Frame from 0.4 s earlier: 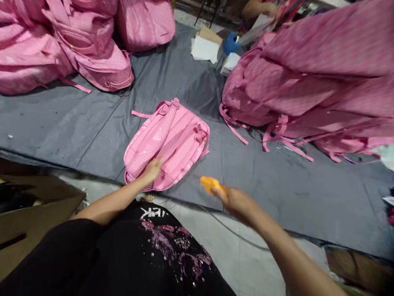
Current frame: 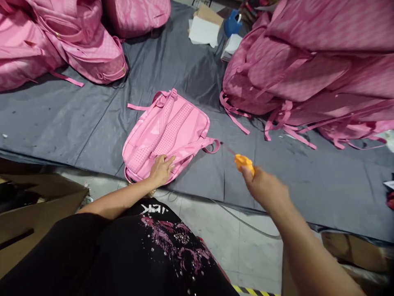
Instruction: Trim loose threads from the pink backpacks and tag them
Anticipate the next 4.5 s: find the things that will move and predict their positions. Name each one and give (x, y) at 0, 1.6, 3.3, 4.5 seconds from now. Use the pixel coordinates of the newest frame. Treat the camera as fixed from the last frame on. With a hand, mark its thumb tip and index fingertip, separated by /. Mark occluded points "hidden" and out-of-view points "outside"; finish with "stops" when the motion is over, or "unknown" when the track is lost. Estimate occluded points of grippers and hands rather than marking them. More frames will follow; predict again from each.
orange air blow gun: (244, 164) hidden (181, 192) (183, 192)
pink backpack: (166, 138) (175, 122) (169, 123) (167, 112)
left hand: (215, 165)/(218, 155) (180, 132)/(195, 143) (209, 156)/(209, 149) (196, 125)/(193, 127)

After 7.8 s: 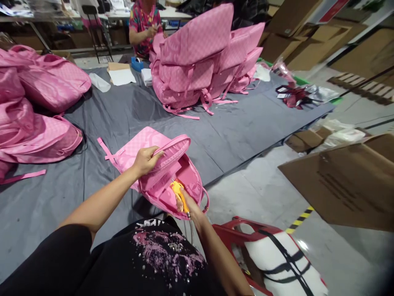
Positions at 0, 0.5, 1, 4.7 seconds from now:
orange air blow gun: (179, 192) (180, 187) hidden (195, 186)
pink backpack: (159, 169) (159, 178) hidden (261, 150)
left hand: (205, 150)/(201, 156) (222, 161)/(215, 161) unknown
right hand: (226, 183)/(221, 196) (217, 179)/(222, 187) unknown

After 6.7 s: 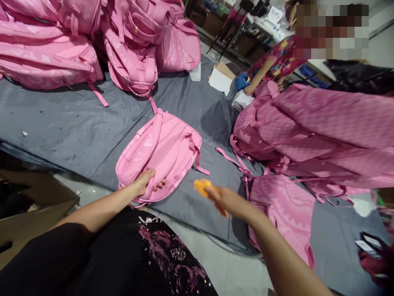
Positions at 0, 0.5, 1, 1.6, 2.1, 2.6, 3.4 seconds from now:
orange air blow gun: (204, 187) (216, 189) (182, 213) (175, 204) (179, 202) (180, 216) (180, 191)
pink backpack: (159, 158) (164, 155) (161, 152) (163, 153) (168, 147) (171, 144) (179, 132)
left hand: (197, 168)/(202, 172) (217, 184)/(219, 172) (173, 158)/(174, 160) (174, 155)/(179, 162) (179, 155)/(183, 161) (179, 154)/(189, 161) (197, 188)/(212, 178)
right hand: (250, 185)/(252, 198) (265, 192)/(271, 197) (226, 223)/(228, 226) (216, 213)/(220, 218) (219, 214)/(223, 219) (222, 231)/(221, 234) (210, 223)/(210, 226)

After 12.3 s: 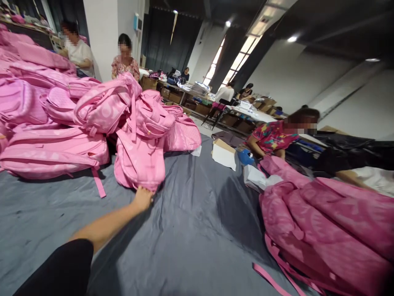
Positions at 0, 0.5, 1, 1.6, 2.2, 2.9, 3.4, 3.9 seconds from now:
pink backpack: (140, 158) (118, 220) outside outside outside outside outside outside

